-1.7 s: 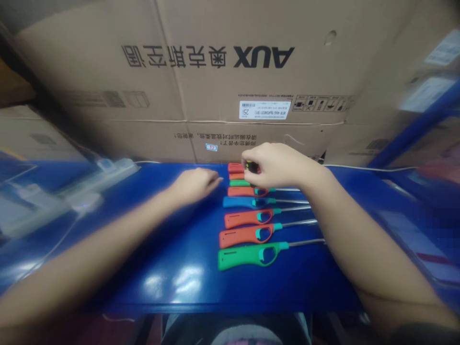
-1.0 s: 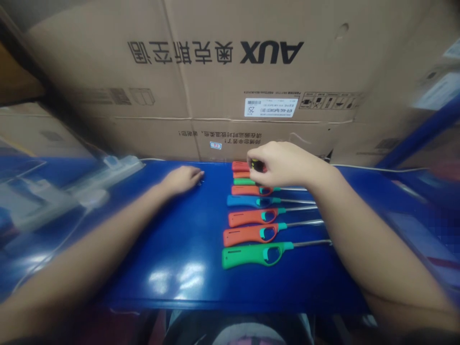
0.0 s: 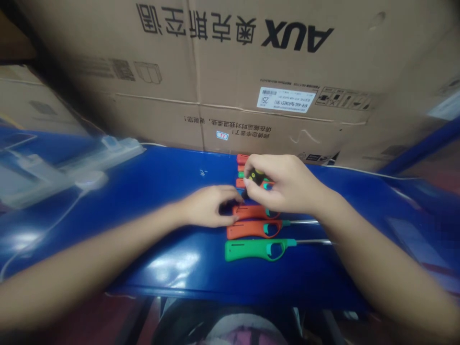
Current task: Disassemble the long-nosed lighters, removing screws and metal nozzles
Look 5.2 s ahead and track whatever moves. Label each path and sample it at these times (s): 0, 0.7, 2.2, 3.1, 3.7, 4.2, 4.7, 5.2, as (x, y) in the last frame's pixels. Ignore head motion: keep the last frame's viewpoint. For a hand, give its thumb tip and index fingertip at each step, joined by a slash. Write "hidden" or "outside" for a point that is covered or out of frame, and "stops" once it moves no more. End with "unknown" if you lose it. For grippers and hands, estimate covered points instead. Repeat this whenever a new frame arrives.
black and yellow screwdriver: (254, 179) (247, 174) (245, 177) (242, 179) (244, 181) stops
right hand: (254, 184)/(251, 184) (242, 178)/(238, 167) (236, 179)/(235, 169) (241, 183)/(225, 162) (244, 182)/(233, 163) (245, 178)/(235, 160) (243, 183)/(235, 172) (240, 184)/(236, 173)

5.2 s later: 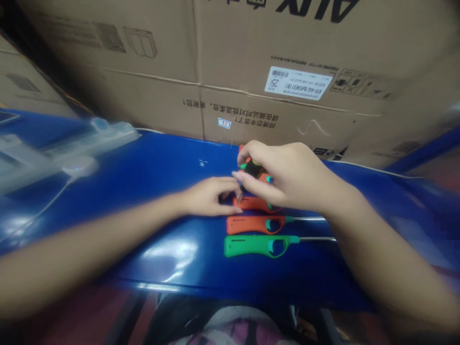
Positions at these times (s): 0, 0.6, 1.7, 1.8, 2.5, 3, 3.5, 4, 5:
black and yellow screwdriver: (252, 171) (252, 172) (253, 170) (255, 170) (252, 171) (252, 171) (252, 173) (262, 170) (276, 170)
left hand: (242, 212)/(239, 202) (241, 212)/(237, 203) (241, 214)/(237, 203) (241, 213)/(237, 203) (241, 213)/(237, 204) (242, 213)/(237, 203) (242, 213)/(237, 203) (242, 214)/(238, 204) (247, 201)/(235, 202)
right hand: (245, 176)/(240, 163) (245, 177)/(242, 167) (253, 173)/(242, 156) (249, 176)/(246, 164) (248, 176)/(235, 148) (248, 177)/(240, 164) (255, 181)/(239, 159) (254, 176)/(252, 165) (269, 173)/(271, 171)

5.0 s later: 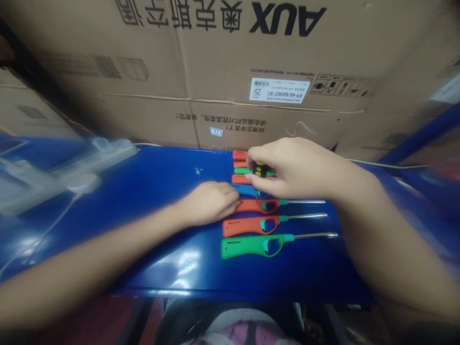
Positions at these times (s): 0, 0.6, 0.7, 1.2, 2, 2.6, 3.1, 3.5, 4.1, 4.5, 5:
black and yellow screwdriver: (260, 172) (260, 171) (260, 171) (260, 169) (239, 189) (232, 187) (235, 181) (245, 184) (242, 184) (242, 186) (243, 189)
left hand: (240, 204)/(230, 206) (198, 162)/(191, 171) (198, 163)/(192, 172) (206, 163)/(196, 172) (232, 227)/(233, 219) (239, 225)/(241, 215) (236, 226)/(245, 216) stops
right hand: (254, 176)/(257, 174) (253, 178)/(258, 175) (252, 177)/(258, 174) (252, 175)/(257, 174) (223, 193)/(236, 193) (225, 197)/(219, 176) (231, 191)/(221, 165) (241, 184)/(232, 156) (238, 195)/(228, 157) (231, 192)/(232, 170) (242, 191)/(229, 167)

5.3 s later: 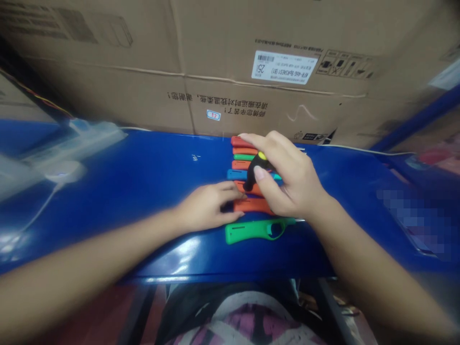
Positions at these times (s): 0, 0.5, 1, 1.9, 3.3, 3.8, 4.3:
black and yellow screwdriver: (255, 171) (259, 173) (256, 170) (259, 169) (258, 172) (261, 172) (264, 172)
left hand: (241, 214)/(248, 200) (240, 212)/(242, 202) stops
right hand: (253, 170)/(238, 144) (252, 170)/(236, 145) (248, 177)/(236, 138) (247, 175)/(249, 159) (251, 180)/(240, 149) (258, 172)/(245, 134) (259, 174)/(245, 150)

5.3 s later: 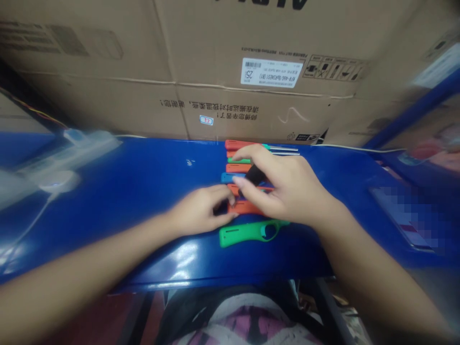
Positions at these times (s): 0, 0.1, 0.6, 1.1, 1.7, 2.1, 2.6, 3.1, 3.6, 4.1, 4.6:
black and yellow screwdriver: (254, 176) (249, 175) (252, 175) (254, 175) (275, 170) (270, 173) stops
left hand: (235, 215)/(233, 208) (235, 215)/(232, 208) (235, 215)/(232, 208) (234, 215)/(231, 208) (234, 205)/(233, 208) (235, 208)/(232, 208) (239, 208)/(232, 206) (244, 206)/(230, 207) (241, 208)/(236, 206) (241, 205)/(232, 205) (236, 206)/(229, 208)
right hand: (246, 182)/(235, 158) (248, 181)/(232, 149) (247, 180)/(236, 154) (245, 182)/(238, 158) (270, 173)/(259, 159) (265, 178)/(257, 171) (264, 180)/(256, 172) stops

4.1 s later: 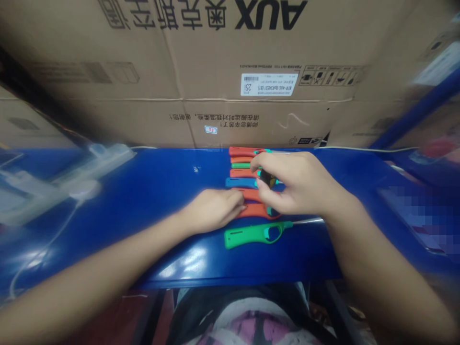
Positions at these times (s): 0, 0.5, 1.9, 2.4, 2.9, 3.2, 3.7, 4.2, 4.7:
black and yellow screwdriver: (267, 178) (267, 178) (274, 166) (250, 191) (249, 192) (252, 190) (247, 191) (236, 192) (236, 190)
green long-nosed lighter: (262, 234) (262, 234) (262, 234) (265, 227) (265, 227) (265, 227) (266, 220) stops
orange long-nosed lighter: (262, 211) (262, 211) (263, 211) (255, 210) (254, 210) (254, 209) (257, 203) stops
orange long-nosed lighter: (258, 196) (258, 196) (258, 196) (254, 195) (251, 195) (251, 196) (250, 191) stops
left hand: (244, 208)/(235, 208) (239, 209)/(233, 211) (229, 242)/(230, 218) (234, 235)/(233, 220) (235, 237)/(232, 222) (236, 236)/(232, 222) (238, 229)/(230, 220) (239, 230)/(234, 221) (239, 230)/(241, 219)
right hand: (262, 183)/(255, 179) (261, 183)/(256, 179) (255, 168)/(262, 158) (234, 191)/(242, 191) (235, 189)/(243, 193) (237, 187)/(245, 190) (228, 193)/(242, 189) (226, 200)/(218, 176) (230, 195)/(219, 173)

